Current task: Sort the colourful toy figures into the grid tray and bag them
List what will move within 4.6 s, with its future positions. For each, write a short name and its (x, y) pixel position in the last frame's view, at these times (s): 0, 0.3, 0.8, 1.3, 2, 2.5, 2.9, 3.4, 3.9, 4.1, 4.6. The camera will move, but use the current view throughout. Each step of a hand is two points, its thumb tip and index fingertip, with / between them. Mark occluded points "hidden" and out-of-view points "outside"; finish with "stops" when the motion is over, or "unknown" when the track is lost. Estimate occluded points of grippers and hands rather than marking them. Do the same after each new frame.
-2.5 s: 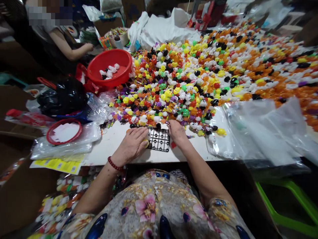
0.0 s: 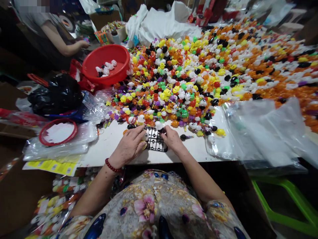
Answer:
white toy with black base: (158, 125) (151, 124) (150, 126) (149, 127) (149, 129) (147, 130) (146, 131) stops
orange toy with purple base: hidden hidden hidden hidden hidden hidden hidden (172, 120) (158, 123) (150, 123) (151, 123)
left hand: (144, 141)/(148, 132) (144, 142)/(148, 132) (143, 141)/(147, 132) (145, 139)/(148, 127) (152, 142)/(153, 129) (151, 142)/(152, 130) (150, 143)/(151, 133) (143, 129)/(148, 122) (145, 122)/(146, 123) (144, 122)/(142, 124) (147, 121)/(143, 124)
right hand: (160, 133)/(160, 132) (147, 133)/(147, 129) (147, 133)/(145, 129) (147, 133)/(144, 131) (146, 136)/(143, 135) (145, 139)/(142, 138) (167, 128)/(162, 126) (166, 122)/(169, 115) (155, 124)/(156, 120) (158, 128)/(158, 124) (157, 138)/(154, 136)

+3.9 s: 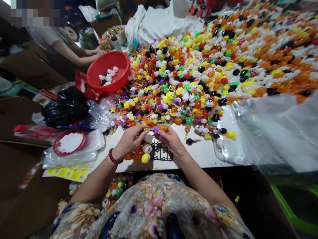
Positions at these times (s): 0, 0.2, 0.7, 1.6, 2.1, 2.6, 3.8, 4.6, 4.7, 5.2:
black grid tray: (158, 149) (158, 149) (157, 147) (157, 149) (157, 149) (157, 149) (157, 149) (156, 153) (157, 151) (151, 159)
orange toy with purple base: (161, 129) (154, 129) (155, 128) (155, 128) (155, 128) (155, 128) hidden hidden hidden hidden
green toy figure: (189, 120) (189, 120) (189, 120) (189, 120) (190, 121) (176, 121) (150, 133) (137, 136) stops
left hand: (148, 131)/(149, 131) (147, 130)/(145, 132) (150, 127)/(147, 130) (152, 134)/(152, 137) (153, 137)/(151, 137) (151, 138)/(155, 135) (149, 138)/(156, 132) (122, 138)/(126, 125) (119, 148)/(120, 136) (131, 137)/(135, 127)
right hand: (159, 130)/(160, 126) (162, 134)/(162, 129) (162, 143)/(158, 141) (153, 141)/(148, 137) (184, 132)/(186, 131) (170, 133)/(171, 132) (154, 139)/(149, 138) (159, 145)/(156, 137) (159, 150)/(156, 142) (150, 141)/(143, 135)

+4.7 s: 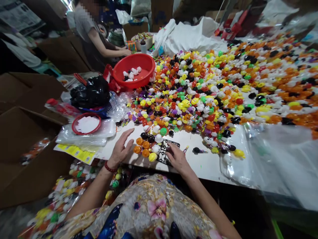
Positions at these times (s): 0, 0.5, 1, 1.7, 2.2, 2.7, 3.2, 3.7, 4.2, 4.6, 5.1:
black grid tray: (164, 152) (161, 156) (161, 156) (161, 156) (159, 151) (157, 146) (156, 142) (159, 143) stops
white toy figure: hidden hidden hidden hidden hidden hidden hidden hidden hidden (210, 138) (160, 148)
left hand: (132, 140)/(134, 129) (146, 132)/(151, 124) (156, 129)/(157, 131) (158, 133)/(161, 131) (146, 128)/(147, 116) (149, 160)/(144, 139) (141, 150)/(132, 142) (153, 169)/(158, 168) (178, 168)/(183, 161) (179, 170)/(182, 161) (144, 157)/(151, 148)
right hand: (166, 152)/(164, 143) (161, 140)/(156, 133) (161, 139)/(159, 136) (156, 138)/(158, 129) unknown

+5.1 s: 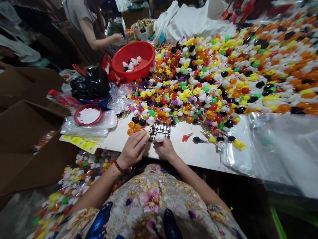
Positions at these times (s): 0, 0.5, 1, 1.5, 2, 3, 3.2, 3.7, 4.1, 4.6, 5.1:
yellow toy with black base: (239, 144) (239, 144) (239, 144) (239, 144) (239, 144) (239, 144) (239, 144) (239, 144) (213, 135) (180, 124) (166, 126)
left hand: (144, 146)/(150, 137) (154, 136)/(157, 128) (153, 131)/(154, 126) (150, 134)/(154, 124) (157, 164)/(161, 161) (155, 136)/(158, 130) (153, 139)/(156, 136) (156, 139)/(162, 131) (156, 139)/(159, 133) stops
right hand: (155, 143)/(155, 143) (156, 141)/(154, 140) (156, 141)/(155, 142) (155, 144)/(151, 141) (217, 147)/(219, 139) (158, 133)/(159, 131) (155, 135)/(155, 132) (161, 136)/(157, 131) (224, 135)/(224, 136) (176, 137)/(180, 133) (156, 134)/(157, 133)

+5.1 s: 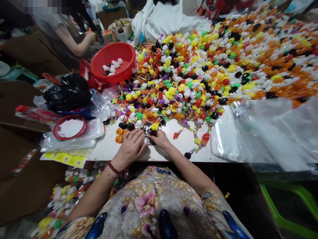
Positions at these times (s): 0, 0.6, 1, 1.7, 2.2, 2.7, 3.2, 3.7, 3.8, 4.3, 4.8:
yellow toy with black base: (155, 127) (150, 127) (146, 131) (147, 133) stops
orange toy with purple base: hidden (176, 125) (176, 125) (176, 125) (176, 125) (176, 125) (176, 125) (153, 127) (149, 127) hidden hidden
left hand: (146, 142)/(147, 135) (145, 143)/(148, 136) (144, 143)/(147, 136) (150, 141)/(153, 129) (146, 138)/(150, 129) (148, 141)/(152, 130) (147, 136)/(150, 127) (146, 136)/(150, 131) (146, 137)/(150, 130) (146, 136)/(151, 126) (146, 137)/(152, 127)
right hand: (147, 136)/(148, 135) (148, 136)/(145, 133) (148, 137)/(144, 135) (147, 138)/(144, 137) (148, 138)/(144, 138) (147, 138)/(143, 136) (189, 129)/(186, 130) (156, 128)/(150, 128) (150, 127)/(146, 126) (149, 128)/(146, 122) (200, 147)/(206, 143)

